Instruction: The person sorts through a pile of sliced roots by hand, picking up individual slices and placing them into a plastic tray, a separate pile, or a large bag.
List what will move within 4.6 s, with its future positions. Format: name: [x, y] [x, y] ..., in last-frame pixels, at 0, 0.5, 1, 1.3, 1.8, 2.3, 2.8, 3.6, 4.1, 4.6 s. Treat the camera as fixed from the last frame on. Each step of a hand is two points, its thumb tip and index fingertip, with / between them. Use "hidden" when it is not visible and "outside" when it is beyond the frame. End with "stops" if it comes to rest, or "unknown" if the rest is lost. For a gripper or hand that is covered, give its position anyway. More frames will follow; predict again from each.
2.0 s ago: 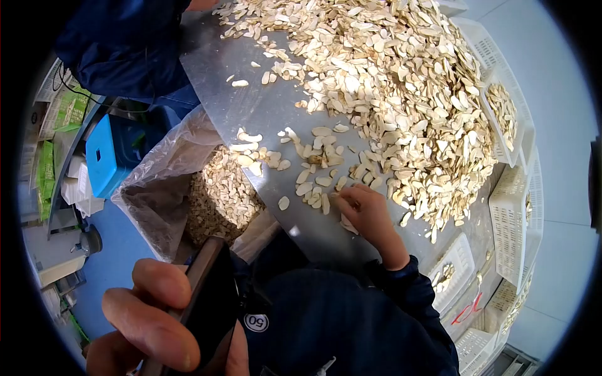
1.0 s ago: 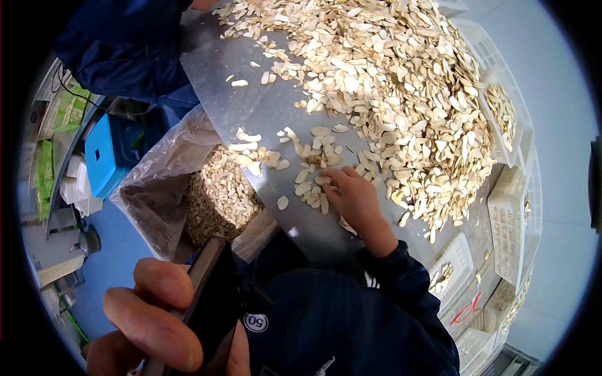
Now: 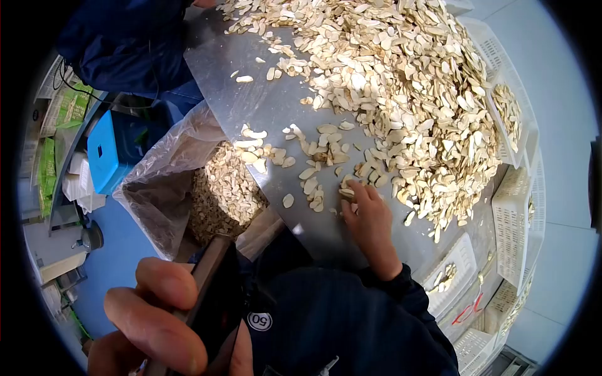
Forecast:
black smartphone: hidden [203, 308] [207, 319] [204, 317] [199, 314] [207, 316] [199, 314] [217, 359] [221, 333] [225, 351]
right hand: [344, 202]/[345, 190] [342, 203]/[344, 188] [332, 199]/[334, 189] [328, 200]/[334, 193] [356, 183]/[356, 188] [320, 193]/[325, 187] [381, 209]/[383, 209] [332, 205]/[339, 195] [350, 179]/[357, 181] [352, 184]/[358, 180]

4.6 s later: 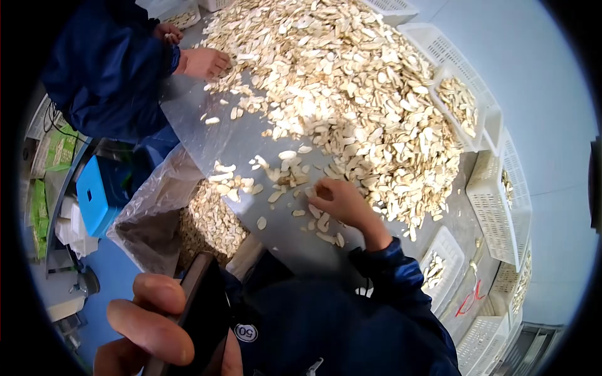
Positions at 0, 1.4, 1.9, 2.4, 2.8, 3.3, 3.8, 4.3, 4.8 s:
black smartphone: [197, 314] [181, 306] [172, 298] [176, 300] [185, 304] [185, 304] [188, 305] [174, 294] [179, 301]
right hand: [312, 198]/[318, 194] [319, 198]/[324, 194] [303, 192]/[304, 179] [308, 191]/[308, 180] [308, 193]/[309, 180] [336, 176]/[334, 170] [316, 183]/[316, 174] [336, 176]/[334, 177] [319, 191]/[319, 186]

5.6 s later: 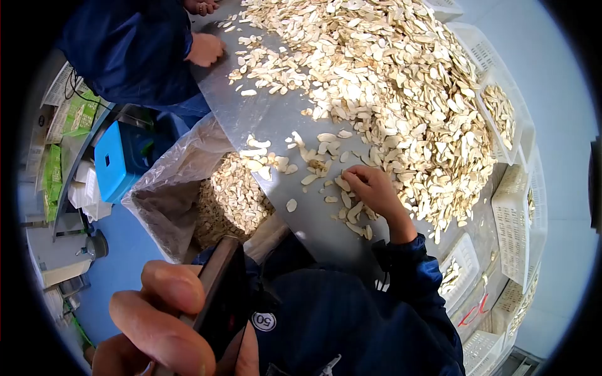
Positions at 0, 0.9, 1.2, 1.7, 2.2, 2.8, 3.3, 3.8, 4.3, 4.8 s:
black smartphone: hidden [200, 303] [200, 297] [204, 297] [204, 296] hidden hidden hidden [217, 297] hidden
right hand: [345, 177]/[345, 177] [331, 159]/[329, 150] [345, 159]/[344, 152] [337, 165]/[339, 159] [345, 171]/[349, 171] [353, 162]/[351, 164] [333, 144]/[333, 138] [344, 146]/[337, 146] [390, 210]/[392, 204] [390, 192]/[390, 184]

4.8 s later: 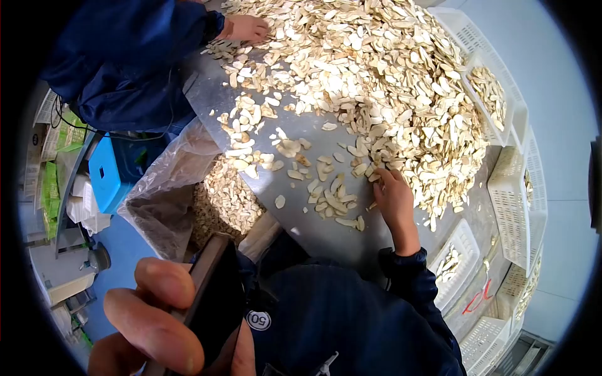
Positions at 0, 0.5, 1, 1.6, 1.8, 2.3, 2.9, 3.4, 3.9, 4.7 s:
black smartphone: hidden hidden hidden [222, 303] [233, 303] [221, 310] [219, 296] [215, 291] [222, 297] [234, 292]
right hand: [379, 182]/[378, 173] [367, 189]/[366, 186] [349, 187]/[352, 182] [373, 179]/[370, 177] [387, 182]/[384, 166] [373, 154]/[369, 149] [377, 149]/[371, 155] [345, 163]/[344, 157] [337, 166]/[342, 158] [511, 220]/[509, 220]

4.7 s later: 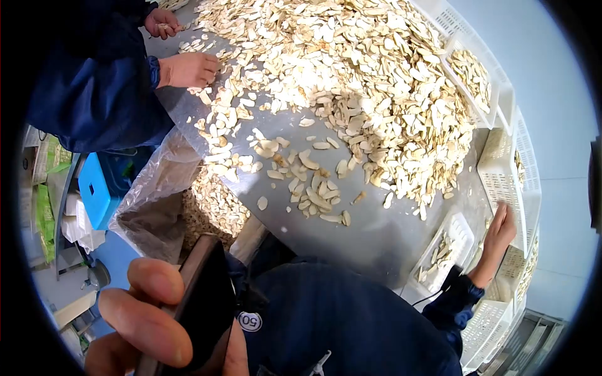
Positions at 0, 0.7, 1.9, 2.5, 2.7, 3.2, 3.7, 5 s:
black smartphone: [196, 305] [204, 325] [197, 309] [189, 302] [186, 302] [160, 285] [105, 287] [212, 336]
left hand: [204, 368]/[117, 372] [237, 356]/outside [181, 370]/[89, 358] unknown
right hand: [504, 204]/[501, 204] [328, 217]/[334, 205] [316, 208]/[322, 199] [311, 208]/[314, 195] [344, 215]/[362, 184] [320, 230]/[340, 188] [238, 202]/[232, 157] [343, 190]/[359, 160]

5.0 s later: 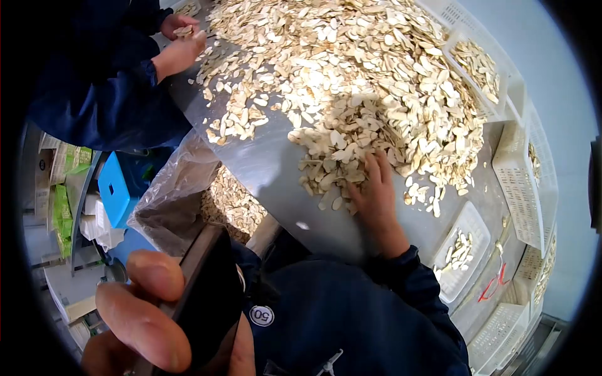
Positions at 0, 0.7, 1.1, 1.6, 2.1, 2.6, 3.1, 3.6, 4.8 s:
black smartphone: [198, 299] [181, 285] [192, 279] [231, 301] [266, 353] outside outside outside [185, 304]
narrow pale root slice: hidden hidden hidden hidden [403, 204] [411, 220] hidden hidden hidden
right hand: [352, 184]/[366, 154] [364, 165]/[365, 157] [383, 182]/[383, 166] [394, 202]/[393, 194] [401, 211]/[402, 205] [411, 225]/[408, 218] [362, 221]/[363, 207] [383, 207]/[386, 198] [336, 184]/[332, 174]

